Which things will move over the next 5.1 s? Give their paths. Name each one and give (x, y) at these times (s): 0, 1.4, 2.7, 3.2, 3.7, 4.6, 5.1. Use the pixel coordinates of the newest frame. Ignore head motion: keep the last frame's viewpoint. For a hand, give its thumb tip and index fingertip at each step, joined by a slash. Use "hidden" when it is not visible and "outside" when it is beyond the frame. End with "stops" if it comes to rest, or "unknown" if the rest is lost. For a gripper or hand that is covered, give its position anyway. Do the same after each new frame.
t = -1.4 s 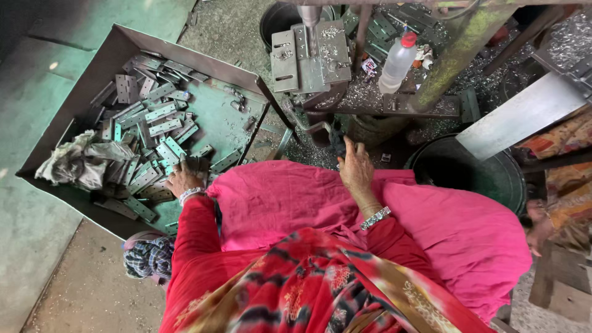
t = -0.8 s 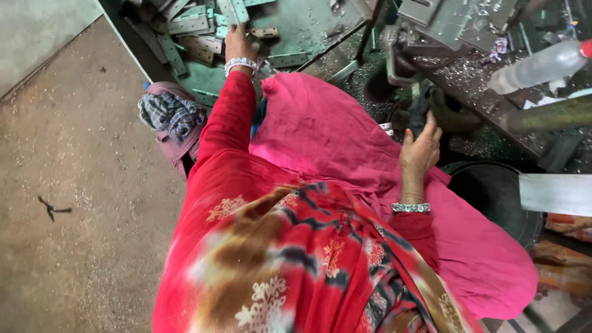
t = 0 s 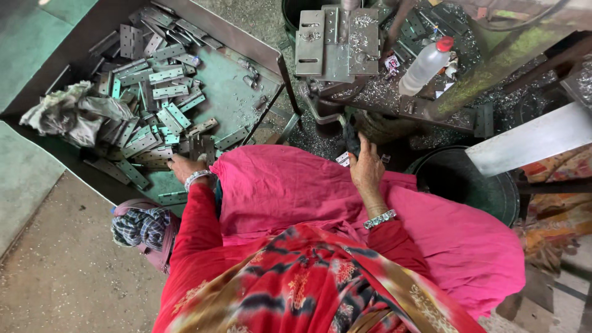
cloth-wrapped lever handle: (351, 137) (349, 124) (351, 126) (352, 121) (350, 123) (352, 123) (345, 119)
steel hinge: (183, 154) (325, 54) (329, 51) (331, 49) (331, 45) (334, 44) (329, 61)
left hand: (206, 156)/(181, 156) (335, 75)/(332, 67) (338, 68)/(334, 53) (338, 67)/(333, 55) (332, 65)/(330, 52) (334, 57)/(332, 43) (336, 70)/(329, 58)
right hand: (349, 155)/(362, 131) (354, 145)/(361, 123) (349, 149)/(366, 128) (348, 141)/(364, 126) (352, 143)/(362, 129) (347, 145)/(364, 130) (355, 126)/(359, 121)

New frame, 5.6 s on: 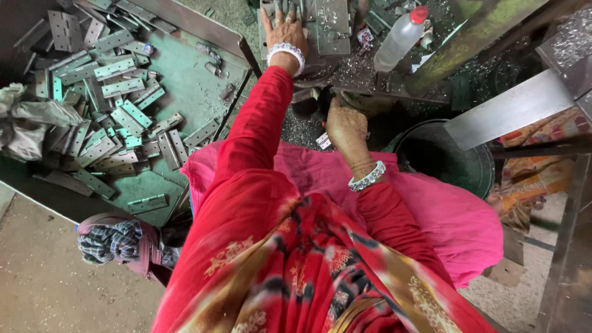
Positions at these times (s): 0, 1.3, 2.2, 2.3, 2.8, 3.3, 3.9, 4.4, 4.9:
cloth-wrapped lever handle: (325, 102) (325, 117) (323, 117) (324, 115) (327, 113) (327, 111) (332, 126) (333, 132) (323, 123)
steel hinge: (298, 17) (307, 69) (299, 36) (299, 31) (301, 30) (302, 25) (307, 13) (307, 16) (201, 103)
left hand: (304, 32)/(296, 19) (289, 78)/(293, 64) (306, 54)/(297, 44) (308, 44)/(297, 25) (313, 45)/(298, 28) (304, 48)/(302, 32) (311, 28)/(305, 11) (309, 33)/(305, 19) (205, 111)/(194, 98)
right hand: (326, 121)/(337, 109) (322, 139)/(333, 115) (322, 136)/(335, 113) (323, 137)/(336, 114) (326, 139)/(339, 117) (326, 136)/(340, 122) (326, 136)/(342, 118) (328, 144)/(345, 124) (325, 141)/(333, 115)

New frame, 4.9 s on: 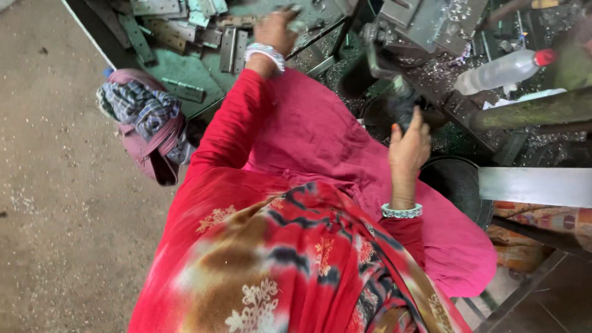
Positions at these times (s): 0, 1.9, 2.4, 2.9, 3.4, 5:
cloth-wrapped lever handle: (404, 109) (423, 81) (420, 101) (392, 93) (389, 102) (445, 104)
steel hinge: (294, 20) hidden hidden hidden (260, 59) (260, 59)
right hand: (393, 127)/(419, 108) (425, 78)/(433, 83) (421, 106)/(429, 111) (387, 109)/(405, 88) (380, 116)/(400, 93) (456, 109)/(459, 112)

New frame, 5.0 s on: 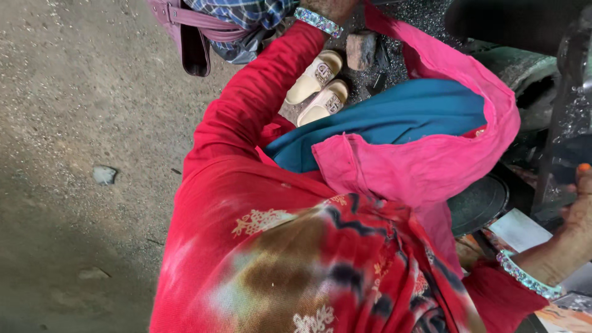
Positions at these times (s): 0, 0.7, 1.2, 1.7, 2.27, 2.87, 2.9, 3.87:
cloth-wrapped lever handle: (572, 159) (559, 144) (554, 145) (548, 147) (507, 140) (507, 136) (497, 141) (484, 157)
right hand: (584, 175)/(579, 176) (546, 158)/(584, 149) (541, 153)/(579, 149) (530, 162)/(575, 149) (484, 152)/(516, 150) (478, 148)/(507, 150) (475, 148)/(506, 151) (472, 153)/(500, 157)

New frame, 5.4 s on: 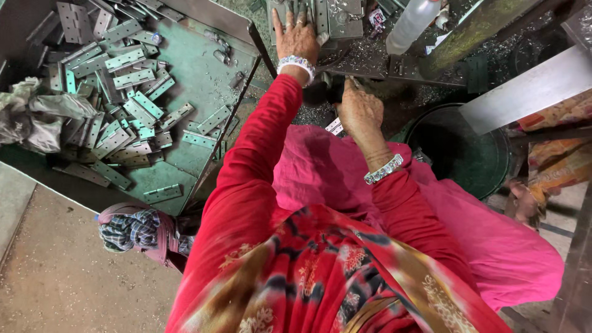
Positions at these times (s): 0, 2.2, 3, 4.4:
steel hinge: (314, 19) (293, 26) (211, 117) (210, 135)
steel hinge: (214, 119) (214, 119) hidden (316, 45)
left hand: (329, 33)/(311, 18) (299, 27)/(297, 7) (214, 127)/(205, 120) (322, 50)/(306, 43)
right hand: (338, 107)/(350, 80) (337, 113)/(349, 97) (339, 116)/(350, 97) (345, 90)/(359, 69)

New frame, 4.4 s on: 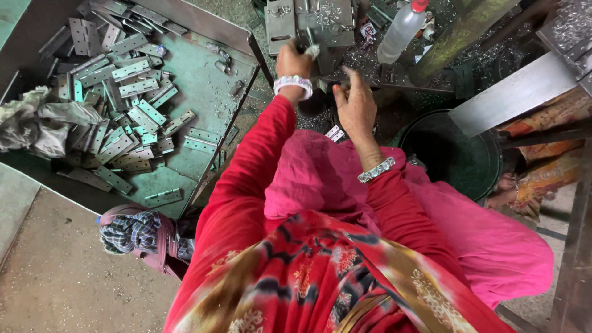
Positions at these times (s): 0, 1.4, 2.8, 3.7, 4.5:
cloth-wrapped lever handle: (336, 93) (336, 119) (341, 120) (341, 123) (334, 94)
steel hinge: (308, 48) (306, 32) (314, 34) (312, 17) (311, 34)
left hand: (313, 52)/(298, 46) (315, 45)/(305, 32) (320, 51)/(309, 36) (316, 37)/(306, 15) (313, 43)/(305, 29)
right hand: (335, 88)/(347, 68) (331, 131)/(346, 112) (334, 128)/(351, 110) (332, 129)/(349, 111) (343, 100)/(344, 96)

